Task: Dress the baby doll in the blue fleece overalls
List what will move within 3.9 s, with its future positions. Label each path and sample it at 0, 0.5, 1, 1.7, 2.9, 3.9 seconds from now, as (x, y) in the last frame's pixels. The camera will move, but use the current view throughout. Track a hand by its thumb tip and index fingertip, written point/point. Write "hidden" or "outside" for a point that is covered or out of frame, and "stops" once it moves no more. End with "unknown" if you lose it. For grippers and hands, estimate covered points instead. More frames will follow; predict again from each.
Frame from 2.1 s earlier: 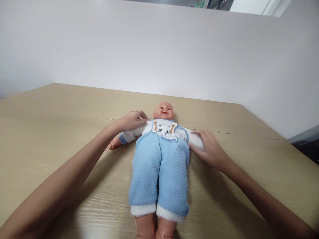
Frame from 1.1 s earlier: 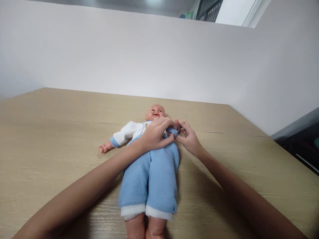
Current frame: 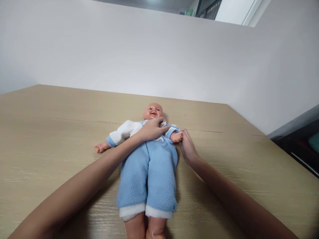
left hand: (171, 126)/(164, 128) (164, 122)/(163, 120) (162, 124)/(161, 122) (154, 125)/(152, 120) (130, 134)/(128, 140) (174, 136)/(176, 124)

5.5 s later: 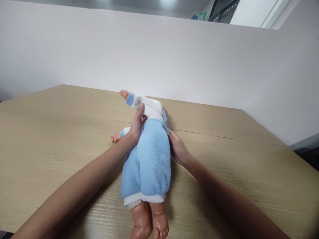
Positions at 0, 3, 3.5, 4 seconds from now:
right hand: (163, 130)/(159, 130) (177, 156)/(176, 154) (183, 161)/(182, 160) (182, 159)/(182, 155)

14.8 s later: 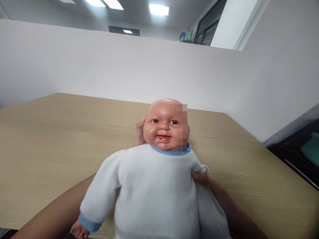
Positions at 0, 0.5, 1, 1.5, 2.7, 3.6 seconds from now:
baby doll in white outfit: (159, 216) (159, 169) (157, 155) (157, 153) (156, 148) (156, 149)

